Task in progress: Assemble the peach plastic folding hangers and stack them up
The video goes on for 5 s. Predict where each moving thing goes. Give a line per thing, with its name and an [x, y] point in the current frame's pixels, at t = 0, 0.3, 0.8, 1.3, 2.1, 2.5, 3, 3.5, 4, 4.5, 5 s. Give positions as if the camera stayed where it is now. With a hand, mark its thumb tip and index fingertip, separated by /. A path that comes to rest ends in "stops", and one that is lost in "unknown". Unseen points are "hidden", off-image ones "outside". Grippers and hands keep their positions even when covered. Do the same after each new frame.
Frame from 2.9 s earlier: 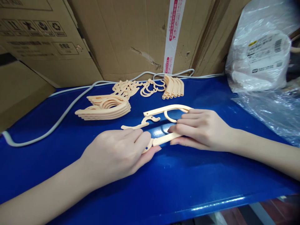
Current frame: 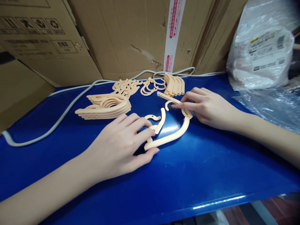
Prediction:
peach folding hanger: [174, 125] [175, 124] [175, 124] [174, 124] [176, 140] [177, 149] [157, 163] [151, 154] [144, 132] [154, 129] [153, 125]
peach hanger end piece: [158, 126] [161, 128] [166, 132] [163, 139] hidden hidden hidden hidden hidden hidden hidden
peach hanger end piece: [147, 117] [147, 117] [147, 117] [147, 117] [147, 117] [147, 117] [161, 106] [191, 112] [178, 128] [170, 115] [171, 120]
left hand: [155, 144]/[153, 137] [156, 144]/[154, 137] [155, 145]/[157, 138] [156, 146]/[161, 144] [158, 151]/[168, 148] [158, 164]/[171, 156] [151, 148]/[157, 143] [148, 139]/[148, 131] [140, 121]/[142, 123] [161, 146]/[158, 137] [155, 135]/[154, 135]
right hand: [190, 106]/[171, 107] [189, 108]/[173, 108] [180, 112]/[178, 112] [181, 117]/[175, 118] [179, 131]/[171, 135] [163, 121]/[159, 117] [176, 95]/[177, 94] [180, 97]/[172, 98] [172, 133]/[161, 129] [176, 117]/[168, 120] [173, 121]/[175, 131]

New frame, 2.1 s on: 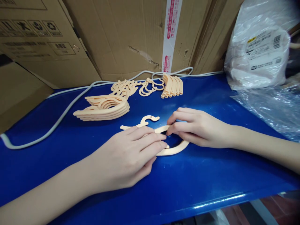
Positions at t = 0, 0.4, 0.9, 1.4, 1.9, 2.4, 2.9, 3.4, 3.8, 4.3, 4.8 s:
peach folding hanger: [172, 141] [174, 150] [154, 164] [149, 155] [141, 133] [151, 130] [151, 127] [151, 126] [152, 126] [153, 127] [154, 129]
peach hanger end piece: [142, 122] [142, 122] [159, 107] [189, 112] [176, 129] [168, 117] [169, 121] [172, 122] [172, 124] [172, 127] [179, 130]
left hand: [155, 152]/[165, 149] [155, 165]/[168, 157] [147, 150]/[154, 144] [146, 140]/[145, 132] [137, 122]/[139, 124] [158, 147]/[155, 138] [152, 136]/[152, 136] [152, 136]/[152, 136] [151, 136]/[153, 137] [152, 138]/[154, 136] [153, 139]/[154, 137]
right hand: [176, 131]/[169, 136] [160, 122]/[157, 119] [172, 97]/[173, 96] [176, 98]/[168, 99] [169, 135]/[158, 130] [172, 118]/[165, 121] [170, 122]/[172, 132] [166, 127]/[169, 133] [165, 128]/[168, 135] [169, 130]/[166, 125] [169, 131]/[165, 127]

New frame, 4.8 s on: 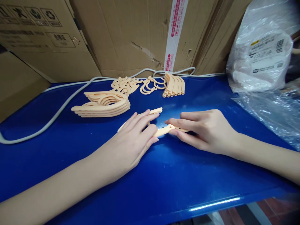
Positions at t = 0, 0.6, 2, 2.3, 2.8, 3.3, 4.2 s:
peach folding hanger: [157, 128] [157, 129] [156, 134] [155, 136] [152, 134] [152, 134] [162, 139]
peach hanger end piece: [183, 129] [184, 132] [172, 130] [174, 138] [167, 136] stops
left hand: [156, 137]/[156, 135] [156, 139]/[155, 139] [152, 127]/[151, 116] [152, 128]/[152, 117] [154, 133]/[154, 121] [141, 122]/[154, 121] [146, 133]/[160, 127]
right hand: [173, 130]/[168, 126] [172, 133]/[169, 128] [177, 154]/[171, 129] [177, 152]/[165, 142] [177, 141]/[164, 138] [179, 135]/[167, 136] [174, 134]/[169, 129]

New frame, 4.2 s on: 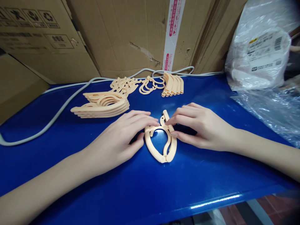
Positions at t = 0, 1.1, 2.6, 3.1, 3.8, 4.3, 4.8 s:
peach folding hanger: [161, 139] [165, 143] [97, 98] stops
peach hanger end piece: [166, 136] [153, 148] hidden hidden hidden hidden hidden
left hand: [144, 133]/[159, 127] [169, 166]/[167, 123] [96, 104]/[100, 80] [97, 104]/[102, 82] [81, 82]/[85, 73] [86, 93]/[87, 88] [84, 93]/[85, 88]
right hand: [172, 134]/[168, 128] [173, 136]/[172, 116] [169, 130]/[161, 121] stops

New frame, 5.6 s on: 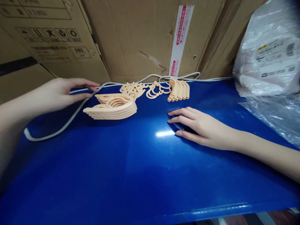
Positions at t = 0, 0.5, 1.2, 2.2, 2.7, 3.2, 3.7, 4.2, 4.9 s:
pair of peach hanger arms: [185, 89] [185, 89] [185, 89] [189, 89] [197, 109] [162, 138] [164, 138] stops
left hand: [100, 93]/[99, 87] [148, 126]/[154, 110] [158, 150]/[163, 126] [157, 151]/[162, 126] [155, 150]/[160, 127] [152, 141]/[144, 139] [151, 141]/[143, 140] [148, 140]/[142, 139] [148, 141]/[142, 140]
right hand: [176, 134]/[169, 125] [177, 133]/[168, 124] [183, 102]/[180, 99] [185, 85]/[190, 82] [199, 111]/[198, 103] [168, 140]/[165, 138] [157, 107]/[157, 107] [147, 95]/[149, 96] [147, 97]/[148, 100]

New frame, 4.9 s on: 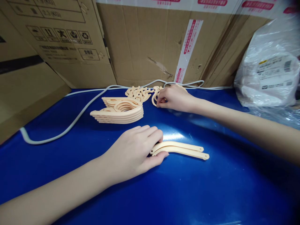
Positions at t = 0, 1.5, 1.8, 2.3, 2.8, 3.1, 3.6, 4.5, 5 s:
peach hanger hook: [163, 98] [193, 125] [194, 125] [198, 121] [201, 118] [202, 118] [204, 120] [204, 124] [203, 124]
pair of peach hanger end pieces: hidden hidden hidden hidden [150, 95] [150, 95] [147, 96] [177, 119] [177, 122]
left hand: [167, 151]/[158, 149] [175, 149]/[167, 147] [176, 150]/[167, 146] [159, 85]/[140, 88] [157, 98]/[134, 94] [154, 98]/[139, 99] [152, 93]/[142, 96] [164, 124]/[161, 129] [169, 129]/[166, 128]
right hand: [159, 103]/[159, 106] [201, 134]/[200, 138] [202, 133]/[200, 136] [209, 129]/[206, 132] [212, 128]/[210, 131] [213, 128]/[210, 131] [214, 129]/[212, 132] [216, 130]/[212, 133] [214, 131]/[210, 134]

